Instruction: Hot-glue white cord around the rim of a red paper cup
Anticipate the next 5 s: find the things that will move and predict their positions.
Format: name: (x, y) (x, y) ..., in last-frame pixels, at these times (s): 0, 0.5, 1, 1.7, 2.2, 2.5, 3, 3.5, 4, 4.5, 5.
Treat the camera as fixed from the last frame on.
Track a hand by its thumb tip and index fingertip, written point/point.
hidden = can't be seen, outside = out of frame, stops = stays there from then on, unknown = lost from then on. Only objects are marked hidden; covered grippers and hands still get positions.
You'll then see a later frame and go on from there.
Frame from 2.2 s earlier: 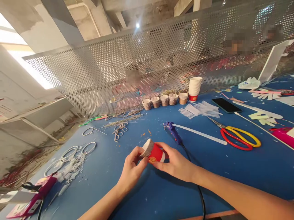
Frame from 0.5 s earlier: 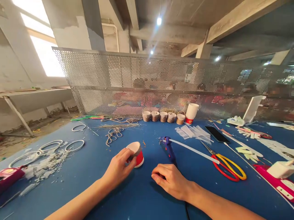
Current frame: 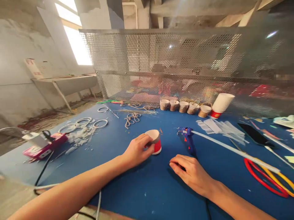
red paper cup with cord-wrapped rim: (154, 142) (155, 144) (156, 143) (156, 141) (156, 139) (155, 138) (155, 140) (156, 142) (159, 142) (162, 141) (169, 142)
left hand: (152, 144)/(152, 148) (153, 146)/(153, 149) (154, 147)/(154, 149) (153, 143)/(152, 146) (153, 142)/(152, 145) (152, 142)/(151, 145) (152, 144)/(152, 147) (153, 144)/(153, 149) (154, 144)/(155, 148) (157, 140)/(157, 147) (163, 137)/(165, 140)
right hand: (172, 163)/(169, 168) (174, 167)/(171, 170) (174, 169)/(171, 171) (169, 164)/(170, 167) (167, 163)/(168, 164) (166, 165)/(168, 166) (167, 167)/(170, 170) (179, 170)/(179, 172) (184, 137)/(185, 137) (181, 136)/(180, 133) (186, 137)/(184, 136)

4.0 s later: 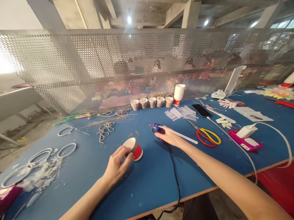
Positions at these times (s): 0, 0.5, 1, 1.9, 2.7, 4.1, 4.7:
red paper cup with cord-wrapped rim: (134, 149) (136, 147) (141, 146) (136, 145) stops
blue hot glue gun: (158, 130) (157, 130) (158, 129) (152, 150) (151, 154) (152, 152) (152, 151)
left hand: (130, 153)/(132, 155) (132, 148)/(134, 153) (137, 143)/(140, 144) (133, 147)/(136, 142) (132, 150)/(137, 142) (133, 147)/(136, 144) (132, 147)/(135, 144)
right hand: (156, 133)/(157, 132) (154, 133)/(154, 130) (157, 133)/(156, 132) (150, 154)/(153, 157) (151, 156)/(153, 159) (150, 154)/(156, 157) (150, 154)/(156, 157)

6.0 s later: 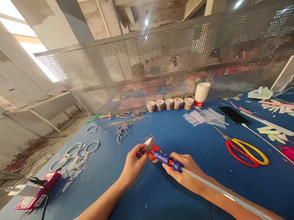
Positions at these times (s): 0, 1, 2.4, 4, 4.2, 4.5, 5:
red paper cup with cord-wrapped rim: (152, 150) (148, 144) stops
blue hot glue gun: (168, 161) (178, 136) (180, 132) stops
length of white cord: (123, 131) (123, 131) (113, 166) hidden (172, 200) outside (167, 198)
left hand: (147, 152)/(151, 149) (146, 151)/(152, 145) (104, 143)/(104, 145) unknown
right hand: (166, 163)/(173, 168) (175, 139)/(176, 136) (153, 178)/(150, 165) unknown

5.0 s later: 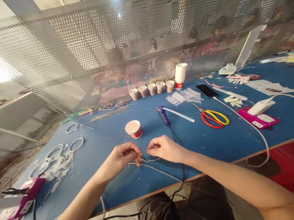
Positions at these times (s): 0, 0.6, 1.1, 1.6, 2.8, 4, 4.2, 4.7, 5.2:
red paper cup with cord-wrapped rim: (134, 130) (134, 130) (137, 128) (144, 137) (144, 145) stops
length of white cord: (154, 168) (140, 164) (136, 164) (136, 164) (140, 167) stops
left hand: (139, 152)/(139, 155) (118, 138)/(118, 126) (133, 131)/(135, 124) (133, 139)/(143, 133) (141, 143)/(144, 136) (143, 145)/(143, 138) stops
right hand: (148, 152)/(149, 154) (161, 140)/(162, 143) (147, 130)/(148, 132) (151, 131)/(151, 134) (148, 140)/(146, 142) (148, 141)/(145, 146) (148, 141)/(146, 145) (150, 139)/(148, 143) (151, 138)/(149, 141)

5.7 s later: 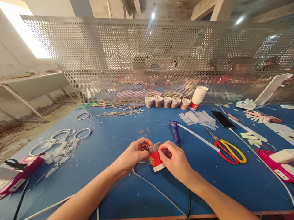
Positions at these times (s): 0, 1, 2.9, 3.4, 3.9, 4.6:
red paper cup with cord-wrapped rim: (156, 158) (156, 153) (156, 144) (154, 141) stops
blue hot glue gun: (175, 130) (175, 130) (173, 128) (177, 139) (171, 151) (169, 157)
length of white cord: (145, 180) (147, 180) (148, 169) stops
left hand: (150, 156)/(153, 148) (155, 154)/(154, 151) (152, 146)/(151, 146) (151, 145)/(150, 145) (149, 144)/(149, 146) (148, 146)/(148, 146)
right hand: (162, 150)/(160, 154) (161, 149)/(161, 155) (171, 132)/(172, 129) (175, 144)/(174, 143) (167, 152)/(173, 157) (167, 157)/(171, 160)

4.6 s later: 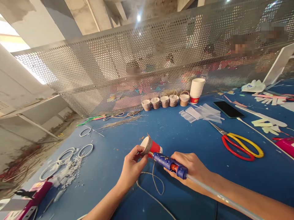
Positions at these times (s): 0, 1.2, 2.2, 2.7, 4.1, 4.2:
red paper cup with cord-wrapped rim: (152, 148) (151, 153) (149, 153) (150, 146) (156, 158) (156, 158)
blue hot glue gun: (171, 165) (174, 160) (177, 142) (176, 129) (179, 136) (179, 136)
length of white cord: (152, 180) (151, 180) (150, 180) (150, 181) (157, 189) (157, 190)
left hand: (148, 155)/(148, 156) (146, 157)/(144, 159) (142, 157)/(141, 157) (146, 152)/(146, 152) (152, 162)/(157, 160) (152, 163)/(157, 161)
right hand: (169, 165)/(174, 168) (169, 163)/(176, 166) (172, 147)/(175, 155) (172, 131)/(174, 134) (162, 162)/(161, 161) (163, 161)/(162, 162)

